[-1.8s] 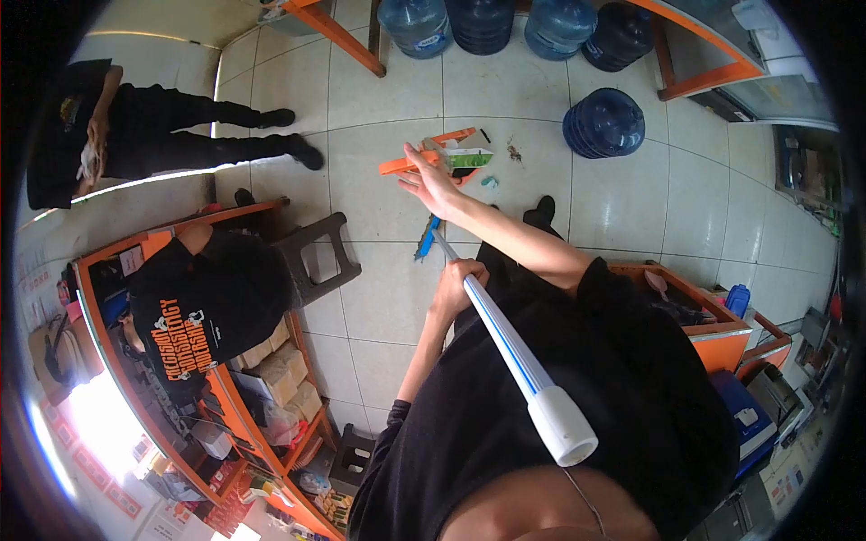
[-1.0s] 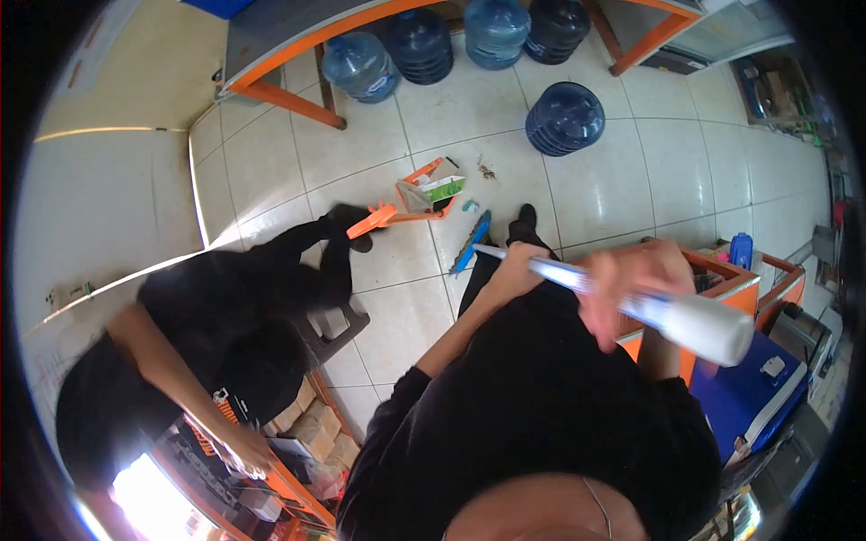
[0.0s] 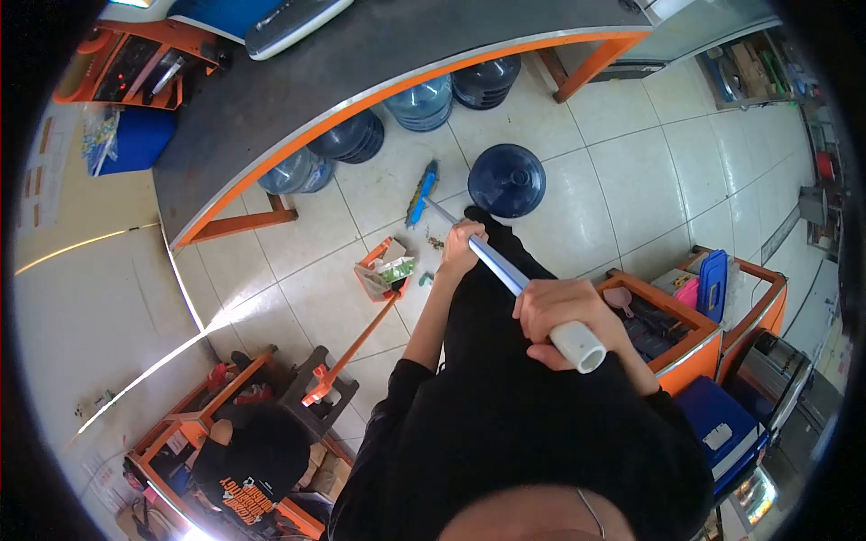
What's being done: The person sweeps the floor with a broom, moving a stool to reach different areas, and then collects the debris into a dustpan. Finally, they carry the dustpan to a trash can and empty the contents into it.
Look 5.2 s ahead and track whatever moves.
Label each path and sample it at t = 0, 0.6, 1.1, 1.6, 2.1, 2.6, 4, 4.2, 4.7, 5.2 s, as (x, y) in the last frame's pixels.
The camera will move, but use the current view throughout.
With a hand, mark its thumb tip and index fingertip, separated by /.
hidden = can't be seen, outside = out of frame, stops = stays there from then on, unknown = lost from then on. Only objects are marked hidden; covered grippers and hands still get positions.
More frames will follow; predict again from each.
blue broom with blue-and-white handle: (467, 237) (433, 208) (444, 197) (523, 154) (617, 217) (500, 231) (424, 309) (406, 328) (420, 291) (365, 270)
orange long-handled dustpan: (387, 273) (387, 273) (387, 273) (387, 273) (387, 273) (387, 273) (387, 273) (387, 273) (360, 317) (339, 319)
litter bunch with green-and-white carton: (392, 268) (392, 268) (392, 268) (392, 268) (392, 268) (392, 268) (392, 268) (392, 268) (392, 268) (371, 301)
left hand: (486, 231)/(477, 235) (469, 216)/(460, 220) (480, 204)/(464, 209) (523, 186)/(516, 183) (583, 261)/(582, 255) (448, 253)/(452, 250) (398, 276)/(399, 278) (384, 293)/(392, 288) (427, 317)/(420, 293) (381, 299)/(366, 272)
right hand: (530, 351)/(548, 340) (499, 317)/(512, 302) (516, 284)/(532, 270) (590, 233)/(612, 242) (700, 348)/(694, 369) (437, 301)/(410, 315) (335, 353)/(316, 343) (289, 362)/(312, 392) (310, 392)/(312, 394) (274, 384)/(273, 381)

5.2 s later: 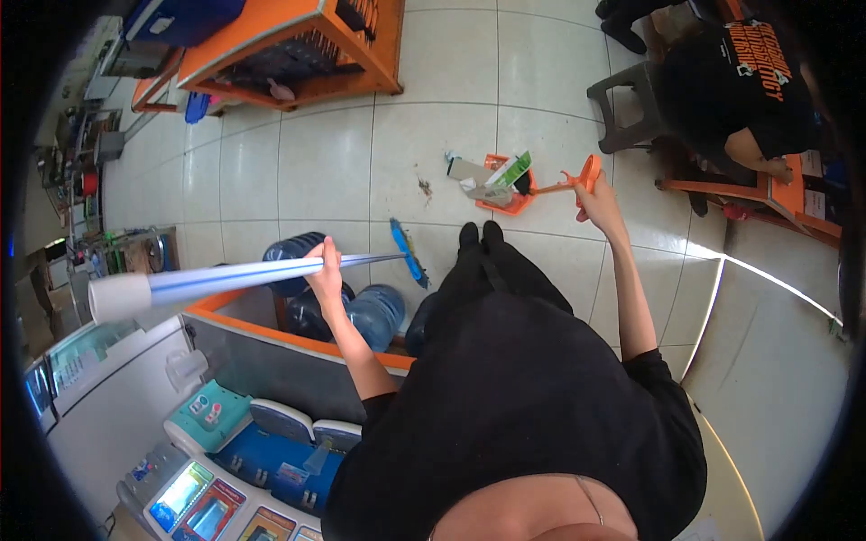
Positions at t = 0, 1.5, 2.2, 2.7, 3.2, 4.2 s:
blue broom with blue-and-white handle: (327, 264) (420, 228) (408, 225) (461, 257) (408, 253) (201, 274)
orange long-handled dustpan: (506, 187) (492, 191) (492, 191) (492, 191) (492, 191) (303, 144)
litter bunch with green-and-white carton: (503, 173) (492, 180) (492, 180) (492, 180) (492, 180) (318, 132)
left hand: (328, 234)/(333, 260) (477, 220)/(468, 228) (458, 214)/(452, 221) (522, 253)/(510, 260) (428, 256)/(421, 255) (197, 255)/(205, 264)
right hand: (578, 178)/(588, 180) (433, 319)/(450, 329) (462, 316)/(484, 323) (502, 471)/(533, 460) (577, 171)/(597, 180) (381, 179)/(379, 178)

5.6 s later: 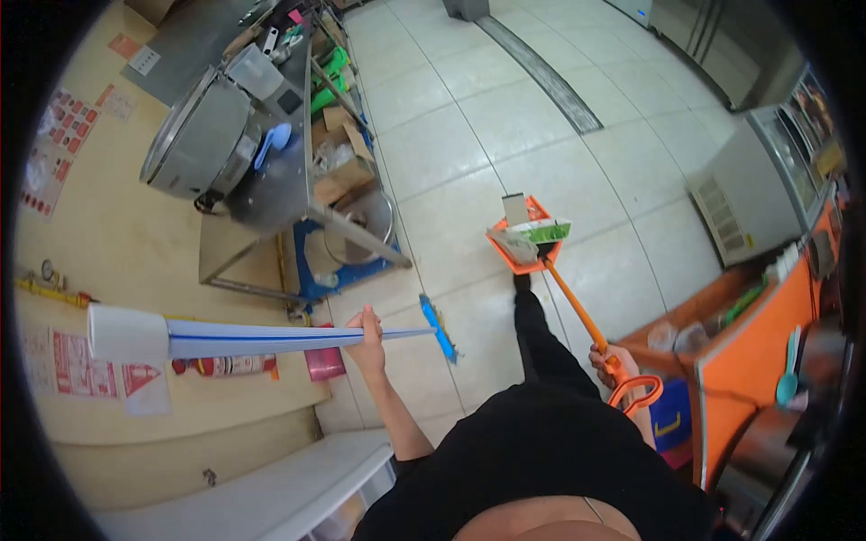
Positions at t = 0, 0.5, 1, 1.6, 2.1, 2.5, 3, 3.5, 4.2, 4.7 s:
blue broom with blue-and-white handle: (365, 335) (339, 103) (355, 22) outside outside outside outside outside stops
orange long-handled dustpan: (530, 242) (482, 94) (445, 35) (411, 16) outside outside outside outside outside outside
litter bunch with green-and-white carton: (536, 233) (484, 84) (444, 26) (410, 9) outside outside outside outside outside outside
left hand: (364, 302)/(377, 325) (336, 91)/(343, 104) (358, 17)/(361, 21) outside outside outside outside outside stops
right hand: (603, 350)/(596, 344) (527, 101)/(523, 101) (469, 20)/(466, 23) outside outside outside outside outside outside outside

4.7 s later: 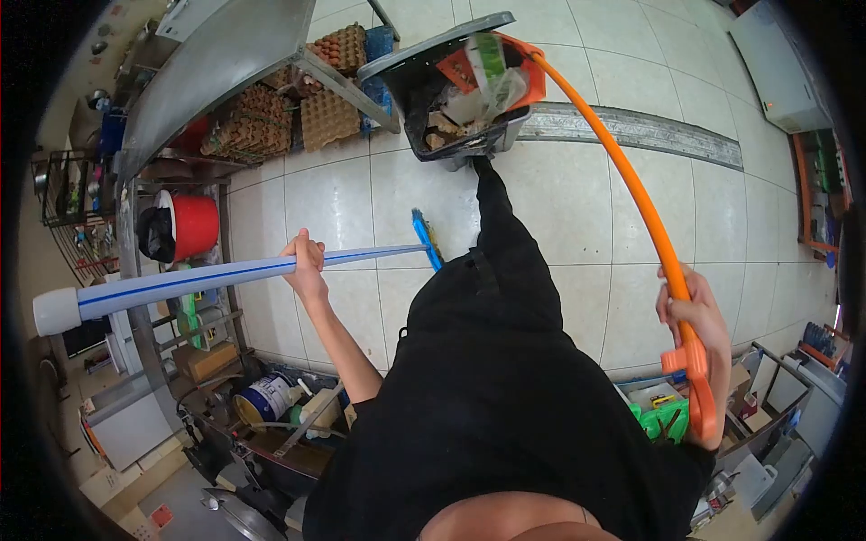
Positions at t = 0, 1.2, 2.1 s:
blue broom with blue-and-white handle: (304, 262) (456, 337) (568, 335)
orange long-handled dustpan: (498, 74) (548, 71) (719, 240)
litter bunch with green-and-white carton: (490, 70) (574, 137) hidden
left hand: (302, 226)/(309, 259) (430, 304)/(458, 332) (587, 302)/(570, 334)
right hand: (671, 307)/(661, 272) (648, 286)/(645, 262) (687, 448)/(688, 424)

